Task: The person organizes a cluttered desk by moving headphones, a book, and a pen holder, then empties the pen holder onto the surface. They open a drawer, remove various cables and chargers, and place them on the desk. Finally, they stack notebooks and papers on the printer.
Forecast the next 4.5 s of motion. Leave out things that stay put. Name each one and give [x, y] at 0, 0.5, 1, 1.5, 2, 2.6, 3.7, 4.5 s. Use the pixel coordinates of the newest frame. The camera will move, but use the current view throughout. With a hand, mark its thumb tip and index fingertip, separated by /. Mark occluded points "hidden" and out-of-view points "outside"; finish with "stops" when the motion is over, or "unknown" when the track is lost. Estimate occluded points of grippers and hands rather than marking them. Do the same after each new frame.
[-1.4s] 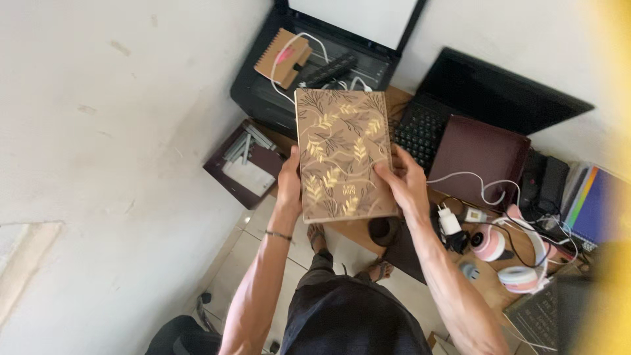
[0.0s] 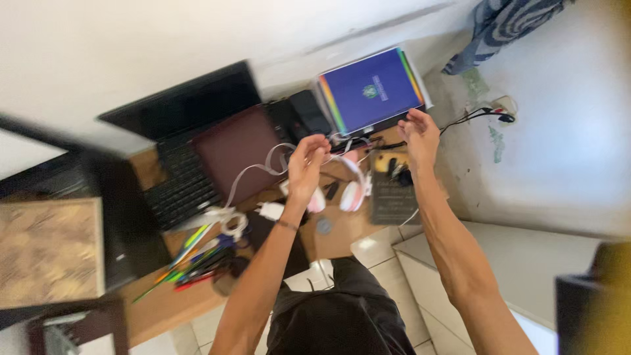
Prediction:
blue spiral notebook: [372, 91] [383, 78] [366, 87] [192, 199] [187, 178] stops
dark folder with white label: hidden hidden hidden [375, 86] [375, 86] [384, 85] [420, 121] [417, 115]
white papers in clear sleeve: hidden hidden hidden hidden hidden hidden [392, 77] [336, 166]
left hand: [322, 149]/[323, 140] [363, 146]/[366, 142] [295, 188]/[288, 174] [192, 241]/[189, 237] [239, 176]/[229, 168] [350, 101]/[333, 84] [387, 194]/[396, 166] [352, 262]/[357, 240]
right hand: [407, 123]/[409, 111] [401, 98]/[404, 101] [405, 104]/[411, 80] [208, 178]/[205, 153] [386, 98]/[384, 85] [440, 86]/[431, 77] [432, 88]/[429, 89] [388, 159]/[378, 145]

